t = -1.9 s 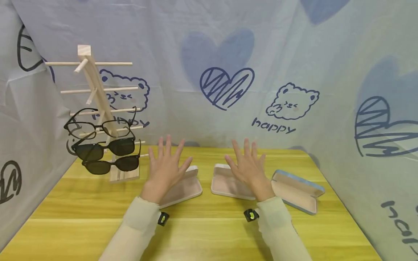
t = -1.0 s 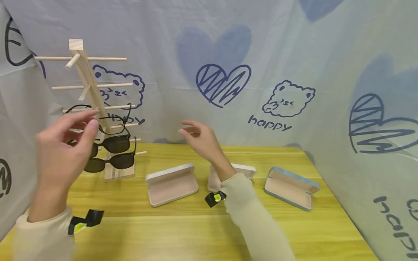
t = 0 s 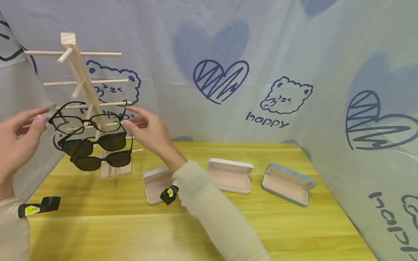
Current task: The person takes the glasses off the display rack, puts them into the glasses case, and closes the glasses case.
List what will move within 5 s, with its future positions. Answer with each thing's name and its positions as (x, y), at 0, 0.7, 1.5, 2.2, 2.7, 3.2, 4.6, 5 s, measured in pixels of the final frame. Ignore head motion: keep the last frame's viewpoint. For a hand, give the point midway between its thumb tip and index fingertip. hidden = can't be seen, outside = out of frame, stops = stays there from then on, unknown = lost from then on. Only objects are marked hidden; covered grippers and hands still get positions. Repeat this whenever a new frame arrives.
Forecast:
black-framed clear eyeglasses: (86, 123) (86, 122) (95, 124) (119, 130) (131, 135) (154, 140) (188, 162) (191, 168)
left hand: (52, 112) (57, 113) (58, 114) (81, 122) (96, 129) (127, 141) (164, 162) (167, 168)
right hand: (128, 115) (122, 117) (132, 117) (150, 122) (161, 127) (179, 132) (207, 146) (211, 151)

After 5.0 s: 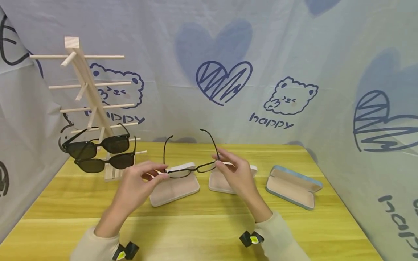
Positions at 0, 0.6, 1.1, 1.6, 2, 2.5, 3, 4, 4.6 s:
black-framed clear eyeglasses: (193, 170) (195, 176) (197, 177) (196, 177) (196, 177) (194, 178) (194, 179) (195, 177) (191, 179)
right hand: (214, 153) (217, 161) (218, 163) (215, 165) (214, 167) (212, 169) (211, 170) (214, 169) (209, 169)

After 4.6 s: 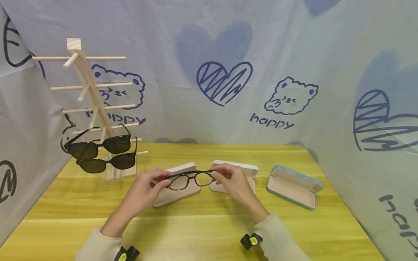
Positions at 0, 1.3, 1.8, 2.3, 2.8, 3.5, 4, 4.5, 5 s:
black-framed clear eyeglasses: (191, 179) (176, 182) (175, 184) (174, 184) (174, 186) stops
left hand: (173, 175) (159, 186) (157, 188) (157, 185) (158, 186) (148, 175) (155, 171) (156, 173) (157, 176)
right hand: (209, 169) (194, 172) (192, 174) (192, 175) (192, 176) (196, 168) (192, 163) (192, 165) (192, 168)

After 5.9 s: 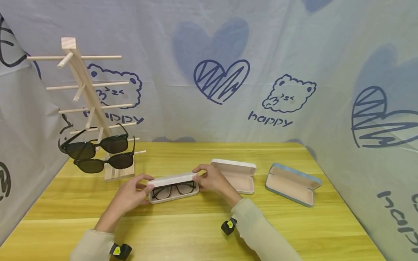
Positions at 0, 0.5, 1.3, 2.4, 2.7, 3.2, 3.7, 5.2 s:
black square sunglasses: (97, 146) (97, 146) (97, 146) (97, 146) (97, 146) (97, 146) (97, 146) (129, 151)
left hand: (157, 181) (157, 184) (157, 187) (146, 174) (107, 154) (73, 139) (74, 141) (99, 148)
right hand: (192, 174) (192, 177) (193, 181) (187, 158) (168, 144) (135, 136) (128, 133) (156, 135)

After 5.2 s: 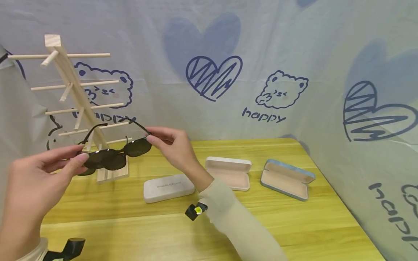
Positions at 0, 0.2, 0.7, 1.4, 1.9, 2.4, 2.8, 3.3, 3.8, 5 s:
black square sunglasses: (121, 152) (135, 154) (160, 160) (178, 169) (184, 174) (186, 176) stops
left hand: (90, 150) (109, 153) (139, 157) (156, 162) (163, 165) (165, 168) (165, 167) (165, 167) (164, 168) (170, 174)
right hand: (149, 134) (162, 137) (183, 144) (198, 154) (204, 160) (205, 162) (203, 165) stops

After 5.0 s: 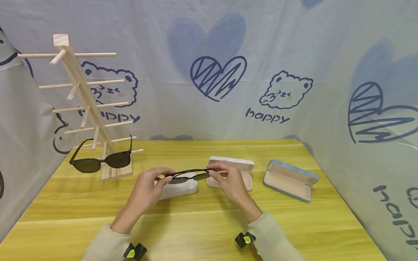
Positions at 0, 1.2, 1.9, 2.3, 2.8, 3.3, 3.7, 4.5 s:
black square sunglasses: (191, 177) (198, 178) (214, 174) (222, 173) (229, 175) stops
left hand: (174, 173) (180, 170) (193, 166) (201, 165) (209, 165) (210, 167) stops
right hand: (207, 167) (215, 169) (230, 167) (237, 167) (244, 168) stops

